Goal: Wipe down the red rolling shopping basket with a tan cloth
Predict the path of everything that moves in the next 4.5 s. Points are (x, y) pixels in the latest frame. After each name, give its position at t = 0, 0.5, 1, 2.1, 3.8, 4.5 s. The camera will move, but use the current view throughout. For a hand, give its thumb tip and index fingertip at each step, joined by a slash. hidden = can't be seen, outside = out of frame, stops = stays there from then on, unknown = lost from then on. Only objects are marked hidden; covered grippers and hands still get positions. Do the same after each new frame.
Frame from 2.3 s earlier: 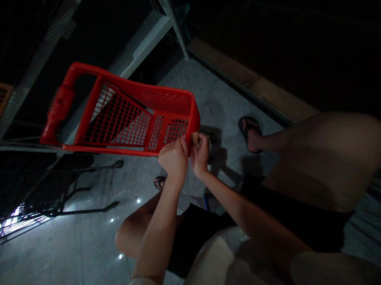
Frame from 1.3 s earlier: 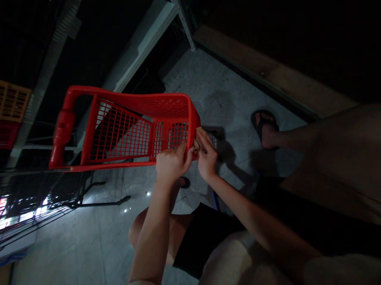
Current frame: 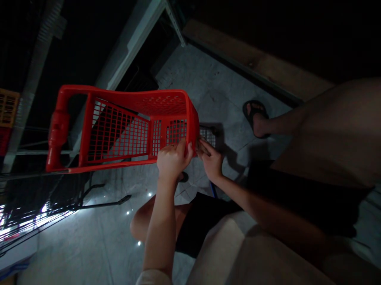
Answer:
red rolling shopping basket: (135, 129) (134, 129) (133, 133) (127, 146) (125, 121) (140, 90)
tan cloth: (200, 146) (201, 151) hidden (202, 131) hidden (189, 89)
left hand: (188, 144)/(184, 144) (188, 145)/(183, 143) (188, 153)/(185, 149) (180, 185)/(184, 176) (164, 158)/(167, 151) (190, 129)/(190, 121)

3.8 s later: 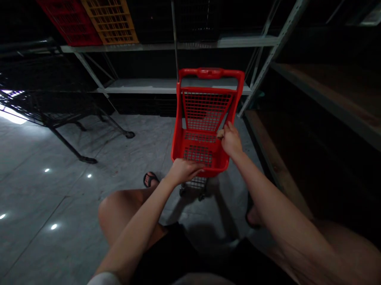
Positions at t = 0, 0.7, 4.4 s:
red rolling shopping basket: (204, 127) (232, 124) (207, 132)
tan cloth: hidden (250, 148) (211, 144)
left hand: (201, 171)/(204, 168) (239, 172)/(237, 166) (200, 163)/(192, 171)

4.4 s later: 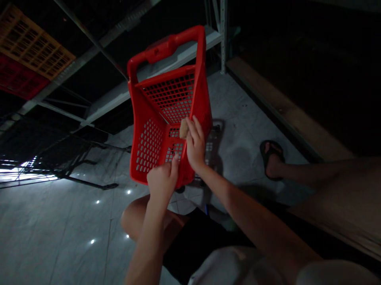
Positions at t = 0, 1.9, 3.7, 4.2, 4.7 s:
red rolling shopping basket: (171, 119) (180, 105) (198, 101) (198, 107) (196, 108)
tan cloth: (184, 128) (211, 103) (210, 168) (226, 124) (221, 161)
left hand: (178, 155)/(178, 164) (203, 116)/(205, 109) (214, 115)/(217, 110) (221, 114)/(224, 109) (227, 115)/(229, 109)
right hand: (192, 132)/(189, 116) (211, 109)/(211, 100) (205, 166)/(205, 165) (223, 129)/(223, 124) (218, 160)/(218, 155)

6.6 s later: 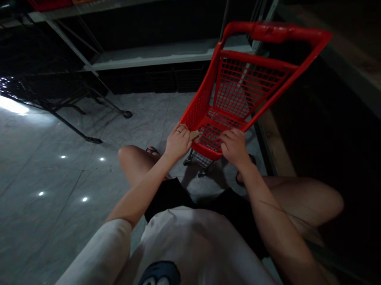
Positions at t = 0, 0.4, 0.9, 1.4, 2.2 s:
red rolling shopping basket: (233, 103) (227, 99) (218, 99) (219, 100) (228, 110)
tan cloth: (196, 136) (225, 152) (204, 124) (210, 128) (203, 113)
left hand: (190, 138)/(190, 134) (220, 156)/(223, 146) (198, 128)/(201, 124) (204, 129)/(206, 125) (197, 113)/(198, 112)
right hand: (223, 144)/(215, 142) (243, 136)/(239, 136) (234, 144)/(230, 147) (238, 146)/(234, 152) (219, 160)/(208, 163)

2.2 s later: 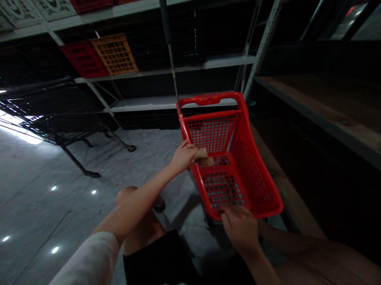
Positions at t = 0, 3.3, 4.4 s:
red rolling shopping basket: (226, 157) hidden (184, 139)
tan cloth: (203, 157) (186, 156) (189, 170)
left hand: (197, 157)/(198, 155) (179, 152)/(178, 146) (187, 169)/(184, 159)

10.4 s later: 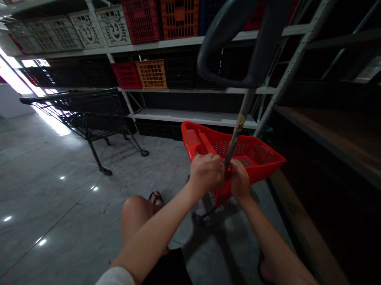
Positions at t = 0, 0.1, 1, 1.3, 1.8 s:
red rolling shopping basket: (233, 158) (224, 154) (209, 157) (219, 162) (216, 158)
left hand: (220, 163)/(219, 164) (232, 169)/(231, 167) (240, 167)/(235, 165) (182, 144)/(188, 138) (245, 168)/(244, 158)

